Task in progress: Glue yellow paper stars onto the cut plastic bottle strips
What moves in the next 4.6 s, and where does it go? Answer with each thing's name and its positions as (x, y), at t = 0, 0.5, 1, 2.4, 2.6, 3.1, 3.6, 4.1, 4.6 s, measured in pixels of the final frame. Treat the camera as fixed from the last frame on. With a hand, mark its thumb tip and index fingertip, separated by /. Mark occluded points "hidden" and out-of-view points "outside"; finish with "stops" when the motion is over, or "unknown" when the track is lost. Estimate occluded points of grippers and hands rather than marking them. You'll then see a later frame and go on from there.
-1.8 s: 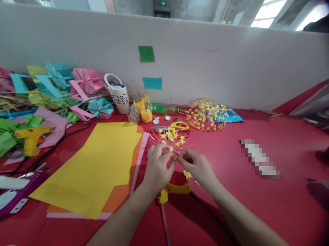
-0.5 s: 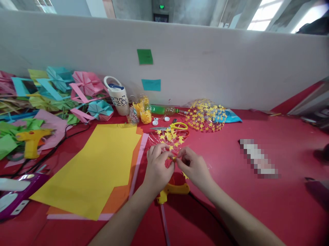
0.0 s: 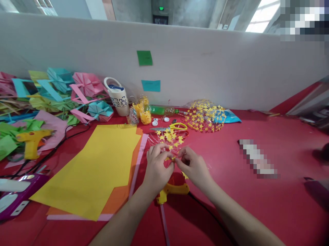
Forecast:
yellow paper star: (173, 159) (172, 156) (172, 157) (175, 153) (173, 155) (177, 158) stops
left hand: (170, 160)/(173, 159) (168, 158)/(170, 155) (169, 154)/(170, 157) (167, 158)/(172, 152) (167, 158)/(169, 156) (147, 145)/(148, 151) (146, 145)/(140, 137) (145, 147)/(141, 144) (161, 160)/(163, 152)
right hand: (177, 159)/(180, 159) (186, 153)/(188, 156) (182, 158)/(181, 159) (183, 157)/(178, 151) (187, 154)/(184, 149) (197, 145)/(199, 150) (189, 156)/(185, 153) (191, 150)/(188, 144) (169, 164)/(169, 159)

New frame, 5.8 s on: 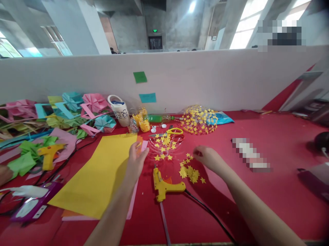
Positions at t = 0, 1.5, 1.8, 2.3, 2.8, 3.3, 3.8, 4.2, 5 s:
yellow hot glue gun: (164, 187) (164, 187) (161, 186) (173, 170) (181, 157) (181, 157) (182, 158) (182, 158) (164, 185)
yellow paper star: hidden (176, 163) (154, 147) (150, 144) (158, 148) (158, 148) (158, 148) (159, 148) (152, 145)
left hand: (147, 147)/(141, 142) (172, 164)/(173, 166) (154, 149)/(154, 152) (151, 146)/(150, 147) (157, 149)/(157, 152) (157, 150)/(158, 152) (157, 150)/(158, 152) (157, 150)/(158, 152) (152, 147)/(151, 148)
right hand: (195, 154)/(193, 156) (178, 164)/(180, 170) (172, 193)/(168, 186) (174, 180)/(176, 174) (177, 163)/(178, 166) (177, 163)/(179, 167) (177, 163)/(181, 168) (178, 163)/(181, 168) (172, 190)/(169, 184)

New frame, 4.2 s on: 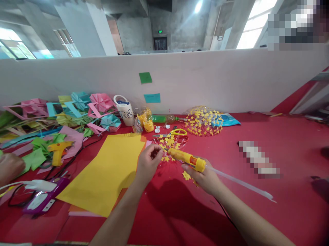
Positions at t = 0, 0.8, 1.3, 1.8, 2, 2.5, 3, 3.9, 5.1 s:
yellow hot glue gun: (187, 159) (168, 186) stops
yellow paper star: (163, 148) (157, 146) (173, 159) (173, 158) (175, 159) (181, 159) (180, 158) stops
left hand: (162, 150)/(162, 153) (156, 148)/(156, 148) (171, 160)/(170, 164) (173, 160)/(173, 161) (176, 160)/(176, 155) (177, 159)/(179, 157) (177, 159)/(179, 157) (176, 159)/(179, 158) (176, 156)/(177, 157)
right hand: (182, 165)/(186, 170) (176, 191)/(172, 186) (181, 165)/(178, 163) (187, 157)/(185, 161) (189, 155)/(189, 158) (186, 159)/(186, 161) (184, 157)/(184, 160) (182, 158)/(183, 159) (182, 157)/(180, 159)

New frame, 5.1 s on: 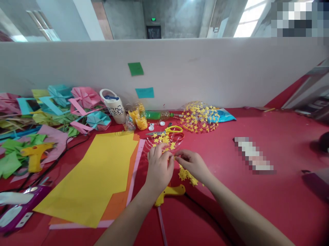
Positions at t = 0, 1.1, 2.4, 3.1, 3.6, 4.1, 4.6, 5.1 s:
clear cut plastic bottle with yellow stars: (164, 143) (164, 147) (156, 135) (152, 137) (152, 137) (154, 137) stops
left hand: (171, 157)/(172, 158) (145, 158)/(151, 152) unknown
right hand: (177, 158)/(176, 159) (180, 151)/(176, 147) (172, 144)/(170, 144) (167, 165)/(160, 162) (167, 160)/(162, 158) (169, 155)/(163, 156) (172, 153)/(166, 151) (170, 154)/(163, 152)

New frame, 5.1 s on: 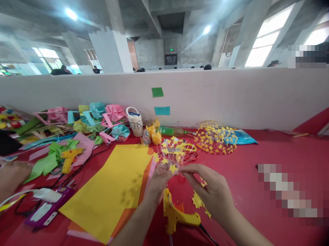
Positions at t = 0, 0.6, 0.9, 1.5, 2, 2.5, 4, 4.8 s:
right hand: (188, 174)/(182, 172) (191, 176)/(183, 176) (188, 180)/(183, 174) (187, 182)/(180, 179) (187, 186)/(180, 175) (192, 179)/(187, 181) (191, 179)/(185, 179) (199, 178)/(193, 173)

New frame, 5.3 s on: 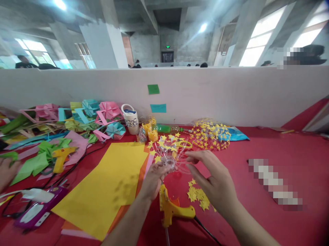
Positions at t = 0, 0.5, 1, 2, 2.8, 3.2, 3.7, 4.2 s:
right hand: (190, 165)/(185, 158) (188, 171)/(185, 173) (189, 170)/(184, 171) (187, 172)/(182, 171) (189, 180)/(182, 173) (183, 176)/(177, 173) (184, 176)/(176, 174) (185, 177)/(178, 170)

